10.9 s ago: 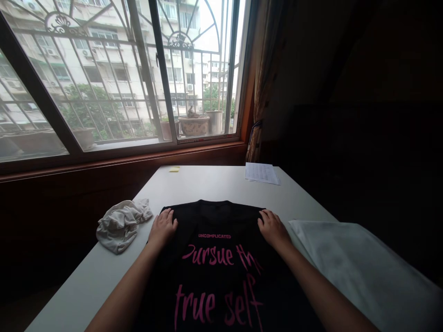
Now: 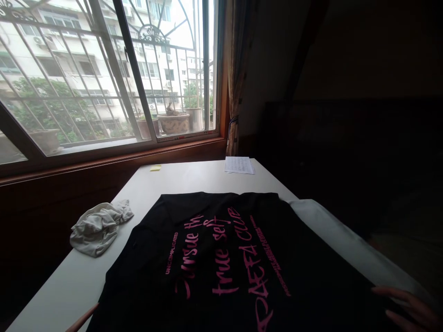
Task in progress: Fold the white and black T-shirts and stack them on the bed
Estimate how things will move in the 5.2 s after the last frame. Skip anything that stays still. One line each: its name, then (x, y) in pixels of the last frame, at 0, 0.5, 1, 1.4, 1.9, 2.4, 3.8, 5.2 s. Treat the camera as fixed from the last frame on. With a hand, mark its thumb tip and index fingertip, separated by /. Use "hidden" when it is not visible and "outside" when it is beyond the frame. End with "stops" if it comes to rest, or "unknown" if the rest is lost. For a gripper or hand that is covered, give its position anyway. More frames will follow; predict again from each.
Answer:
black T-shirt with pink lettering: hidden (228, 263) (225, 260) (227, 254) (228, 252) (227, 250) (220, 252) (222, 248)

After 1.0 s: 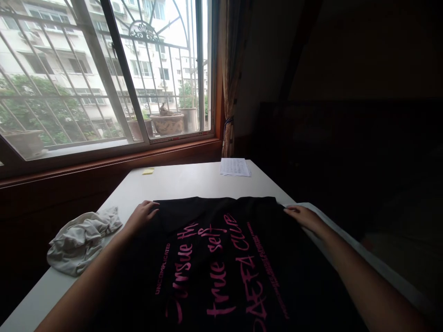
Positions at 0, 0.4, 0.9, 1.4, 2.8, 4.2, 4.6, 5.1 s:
black T-shirt with pink lettering: (221, 269) (223, 263) (225, 260) (223, 259) (216, 260) (218, 256) stops
left hand: (159, 210)/(160, 207) (182, 203)/(180, 199) (176, 198)/(175, 199) (186, 198)/(187, 192) (163, 217)/(167, 206) (156, 218)/(160, 217) (155, 219)/(160, 216) (153, 221)/(160, 217)
right hand: (284, 210)/(286, 210) (273, 204)/(271, 196) (276, 204)/(270, 196) (256, 200)/(255, 193) (254, 196)/(259, 191) (194, 204)/(191, 202) (184, 214)/(187, 203) (194, 231)/(193, 217)

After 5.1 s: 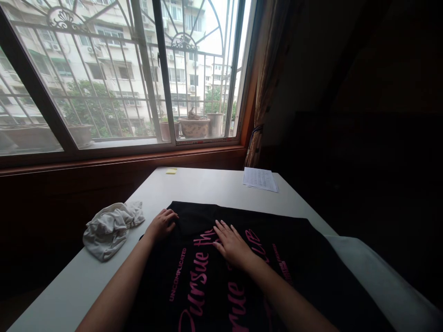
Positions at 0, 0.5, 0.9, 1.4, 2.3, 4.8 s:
black T-shirt with pink lettering: (234, 272) (236, 278) (237, 275) (236, 271) (233, 267) outside
left hand: (173, 222)/(180, 220) (176, 220)/(179, 219) (179, 211)/(182, 206) (177, 207)/(179, 202) (169, 193)/(170, 191) outside
right hand: (214, 243)/(213, 227) (295, 229)/(289, 228) (303, 222)/(296, 218) (302, 222)/(298, 222) (305, 201)/(297, 198) unknown

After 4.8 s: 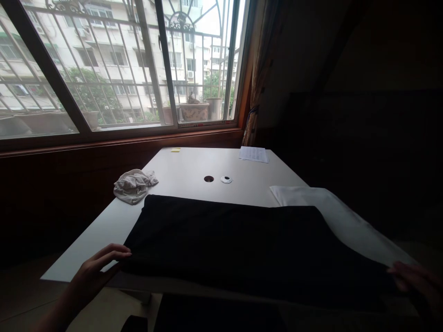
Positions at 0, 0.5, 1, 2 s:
left hand: (123, 266)/(130, 260) (137, 273)/(147, 260) (161, 269)/(169, 269) (183, 216)/(184, 202)

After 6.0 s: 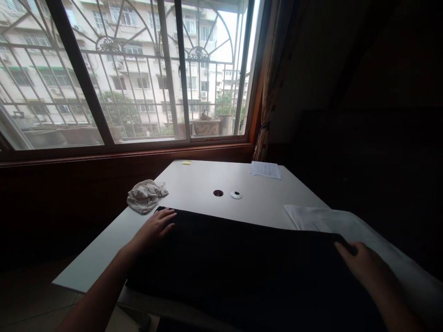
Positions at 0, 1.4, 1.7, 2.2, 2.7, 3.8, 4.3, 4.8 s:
left hand: (174, 225)/(178, 215) (273, 288)/(281, 261) (273, 269)/(281, 250) (209, 229)/(216, 217) (173, 219)/(176, 208) outside/(276, 307) outside outside/(303, 326)

